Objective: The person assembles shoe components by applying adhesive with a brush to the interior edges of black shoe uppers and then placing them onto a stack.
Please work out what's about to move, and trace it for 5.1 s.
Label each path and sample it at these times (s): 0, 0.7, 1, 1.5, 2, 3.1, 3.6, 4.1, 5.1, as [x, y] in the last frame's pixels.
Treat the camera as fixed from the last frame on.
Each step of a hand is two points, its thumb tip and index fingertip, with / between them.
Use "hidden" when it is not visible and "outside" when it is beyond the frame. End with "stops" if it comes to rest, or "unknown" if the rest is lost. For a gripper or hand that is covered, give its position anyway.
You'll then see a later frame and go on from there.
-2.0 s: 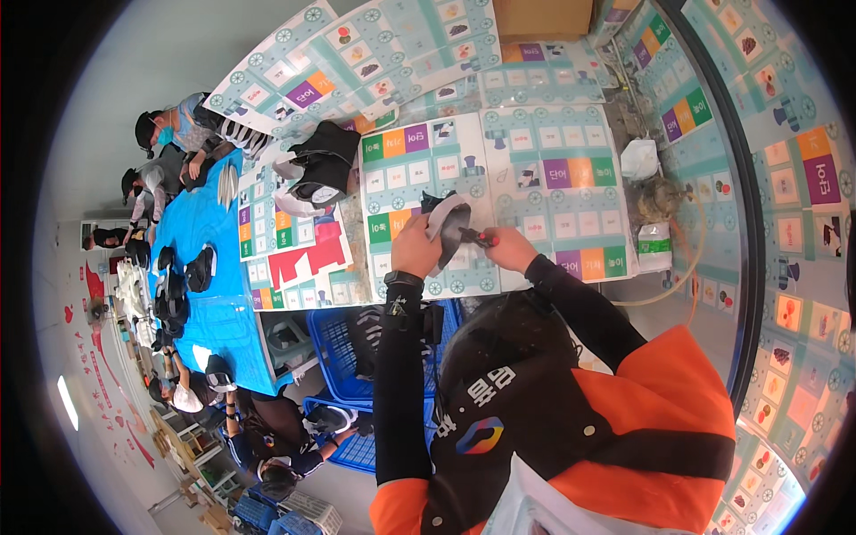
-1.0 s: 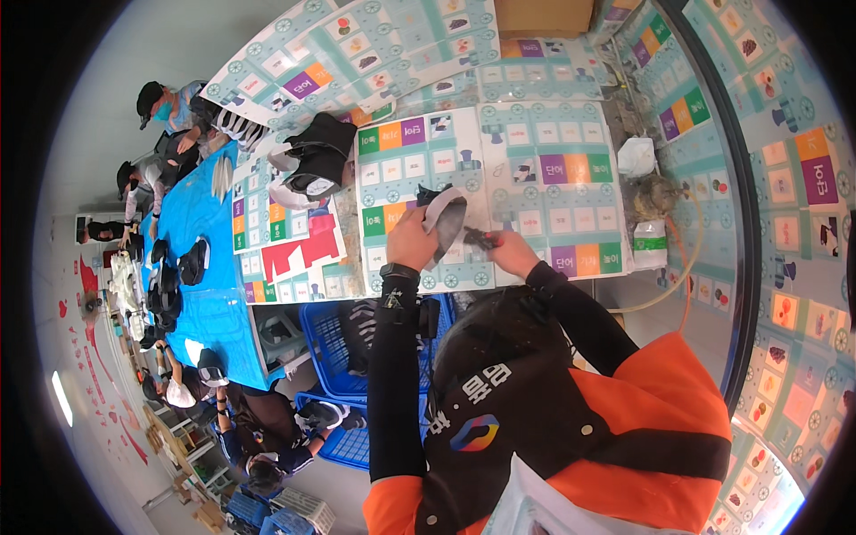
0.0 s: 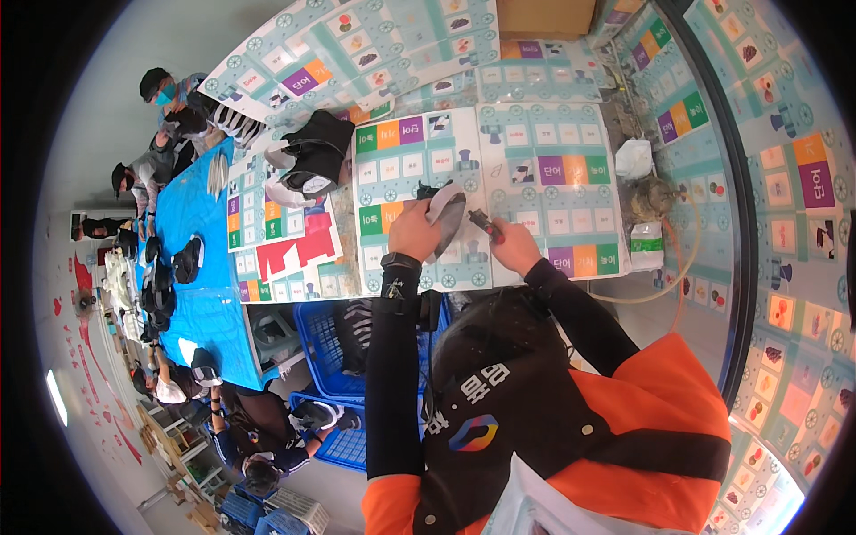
black shoe upper with grey lining: [443, 215] [427, 236] [189, 276] [173, 266] [173, 266] [173, 266] [173, 266] [173, 266] hidden
black shoe upper with grey lining: [309, 170] [309, 170] [309, 170] [291, 174] [319, 223] [405, 298] [383, 276] [396, 234] [422, 218]
glue applicator gun with orange hose: [486, 225] [523, 213] [524, 201] [518, 198] [518, 198] [518, 198] [518, 198] [519, 197] [458, 238]
left hand: [435, 218]/[430, 204] [400, 253]/[393, 253] [223, 310]/[220, 307] [313, 176]/[306, 157] [320, 218]/[312, 200] [374, 257]/[388, 258] [358, 280]/[346, 260] [382, 245]/[371, 225] [416, 219]/[410, 201]
right hand: [494, 239]/[495, 235] [523, 220]/[522, 209] [543, 207]/[540, 188] [565, 256]/[564, 245] [469, 255]/[467, 233] [404, 250]/[400, 236] [434, 218]/[425, 205] [519, 216]/[523, 196] [471, 251]/[469, 246]

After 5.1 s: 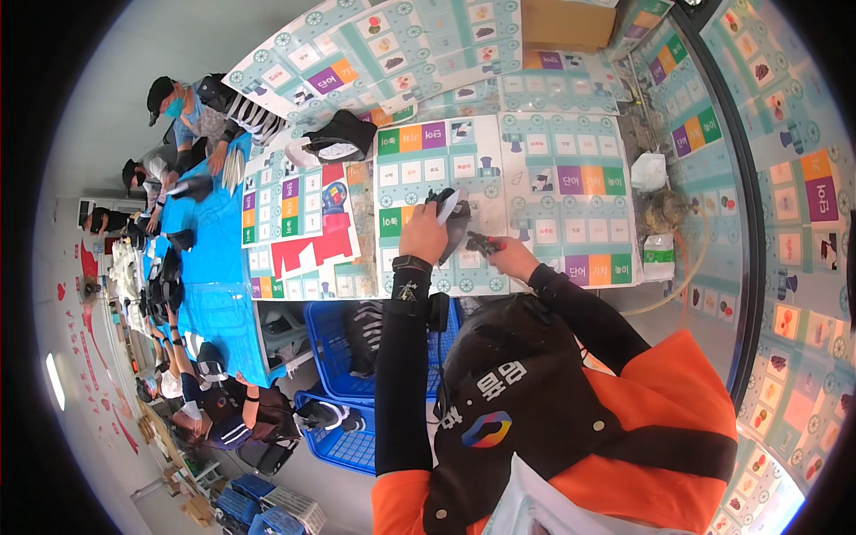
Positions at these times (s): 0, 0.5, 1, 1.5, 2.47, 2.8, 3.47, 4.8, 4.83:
glue applicator gun with orange hose: [480, 243] [477, 243] [476, 237] [470, 251] [476, 238] [484, 232] [480, 248] [531, 200] [531, 200]
left hand: [440, 222]/[434, 204] [433, 234]/[425, 217] [429, 239]/[422, 220] [432, 237]/[424, 220] [435, 229]/[428, 210] [437, 227]/[429, 211] [440, 228]/[431, 211] [348, 141]/[346, 124] [353, 135]/[352, 122]
right hand: [491, 256]/[489, 252] [484, 253]/[484, 251] [481, 248]/[481, 245] [478, 262]/[479, 261] [486, 247]/[485, 245] [492, 243]/[489, 239] [490, 255]/[487, 252] [560, 272]/[559, 264] [561, 278]/[561, 271]

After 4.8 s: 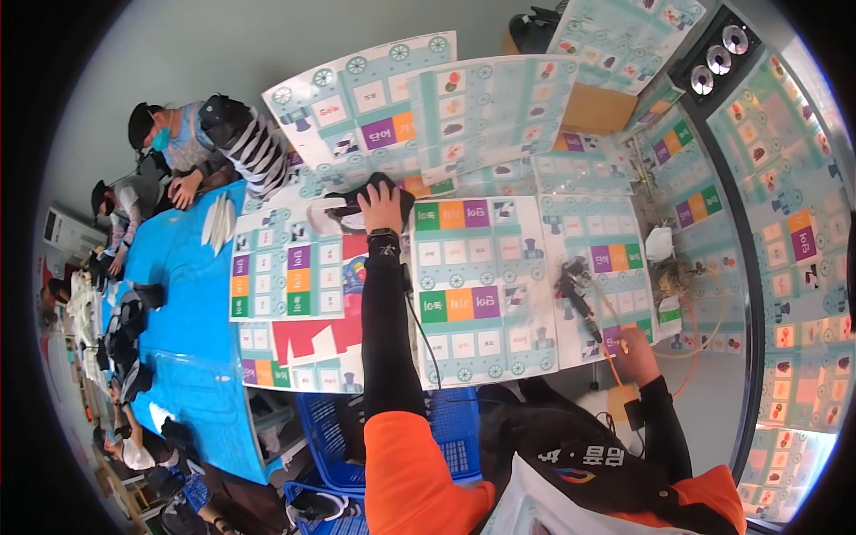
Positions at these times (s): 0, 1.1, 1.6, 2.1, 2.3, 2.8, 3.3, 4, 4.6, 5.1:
black shoe upper with grey lining: [368, 207] [523, 373] [527, 362] [511, 328] [518, 315] [527, 303] [530, 300] [524, 303] stops
glue applicator gun with orange hose: [571, 280] [571, 280] [571, 280] [571, 280] [568, 277] [569, 299] [577, 310] [574, 307] [576, 313] [581, 307]
left hand: [393, 201]/[392, 186] [482, 365]/[481, 361] [488, 332]/[497, 328] [495, 341]/[480, 337] [520, 320]/[509, 300] [534, 304]/[527, 294] stops
right hand: [617, 348]/[616, 342] [524, 337]/[525, 335] [535, 354]/[522, 335] [551, 310]/[543, 289] [564, 298]/[571, 280] [568, 312]/[562, 308] [577, 317]/[573, 315] [572, 314]/[569, 314] [574, 318]/[571, 319] [575, 311]/[573, 312]

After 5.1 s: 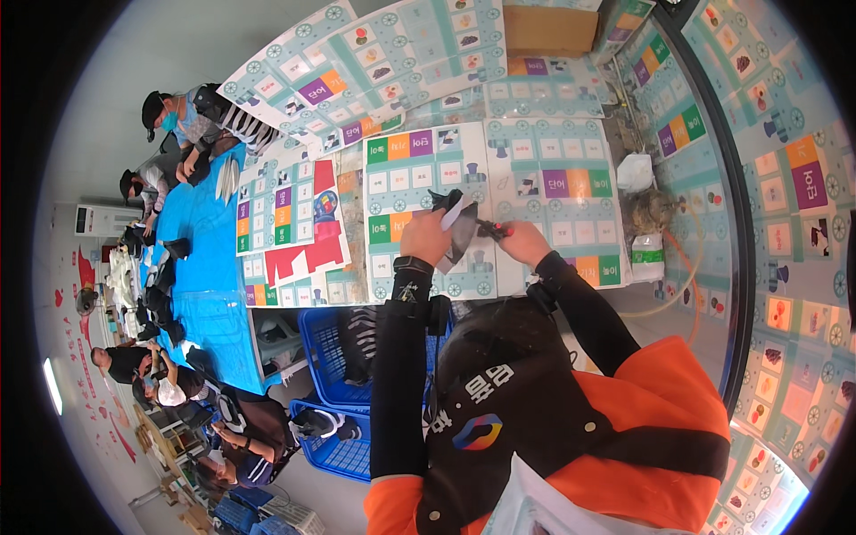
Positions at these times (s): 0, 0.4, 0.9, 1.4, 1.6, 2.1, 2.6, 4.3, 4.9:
black shoe upper with grey lining: [456, 225] [457, 223] [457, 224] [438, 226] [436, 245] [165, 314] [204, 357] stops
glue applicator gun with orange hose: [494, 230] [494, 228] [498, 229] [478, 249] [526, 216] [512, 216] stops
left hand: [448, 227]/[443, 211] [449, 222]/[447, 207] [448, 222]/[446, 208] [433, 236]/[427, 228] [418, 269]/[412, 269] [216, 378]/[205, 386] [440, 423]/[436, 422] [404, 394]/[410, 394] [410, 380]/[415, 379]
right hand: [501, 236]/[504, 238] [503, 235]/[501, 232] [507, 236]/[506, 234] [493, 258]/[493, 259] [532, 228]/[529, 217] [520, 222]/[514, 214] [457, 300]/[451, 296] [400, 327]/[402, 327] [403, 312]/[409, 311]

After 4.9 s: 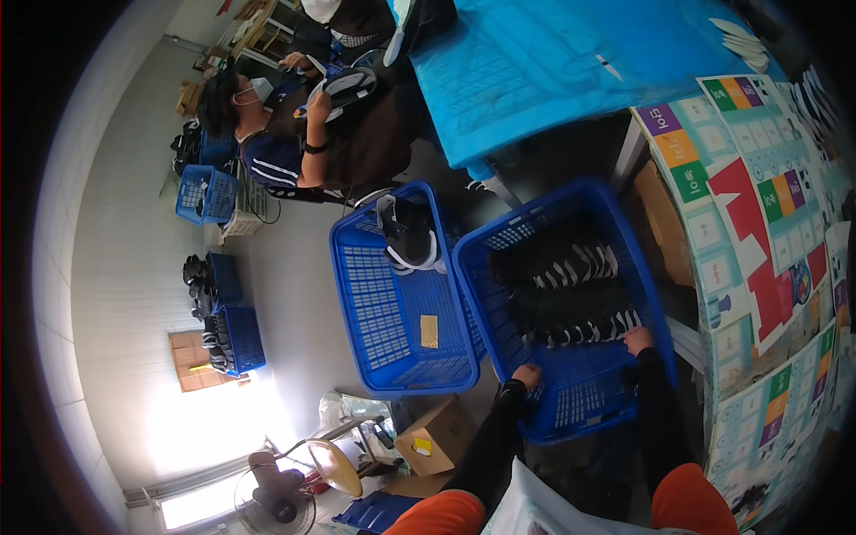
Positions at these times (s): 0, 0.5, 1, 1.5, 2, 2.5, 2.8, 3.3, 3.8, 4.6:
nested stack of black shoe uppers: [575, 314] [575, 314] [575, 314] [575, 314] [575, 314] [583, 310] [564, 307] [556, 317] [598, 304] [798, 292]
left hand: [538, 370]/[539, 373] [549, 357]/[551, 361] [542, 364]/[544, 370] [537, 369]/[536, 373] [528, 358]/[526, 359] [536, 317]/[527, 330] [528, 316]/[530, 329] [532, 328]/[523, 322] [598, 295]/[566, 235] [827, 272]/[833, 238]
right hand: [622, 331]/[623, 337] [631, 336]/[632, 337] [622, 337]/[621, 343] [664, 322]/[662, 323] [603, 358]/[607, 357] [618, 307]/[630, 293] [604, 305]/[616, 301] [595, 329]/[598, 320] [621, 398]/[627, 373] [760, 383]/[743, 384]

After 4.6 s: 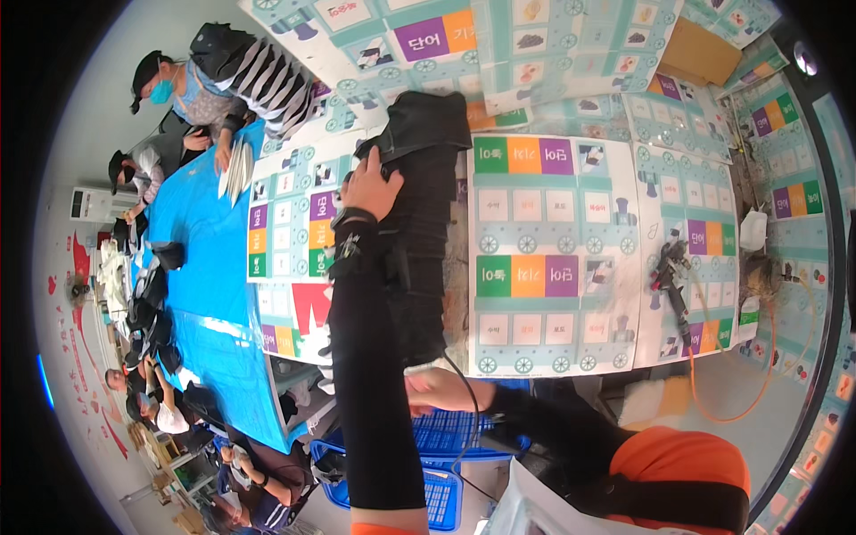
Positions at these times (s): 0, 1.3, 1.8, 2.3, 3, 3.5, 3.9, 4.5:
black shoe upper with grey lining: hidden [402, 482] [431, 531] [455, 527] [487, 518] outside [485, 514] outside
left hand: [400, 174]/[374, 148] [404, 491]/[413, 486] outside [438, 534]/[445, 532] outside/[467, 525] outside [465, 528]/[472, 522] outside
right hand: [409, 389]/[410, 398] outside/[199, 524] unknown

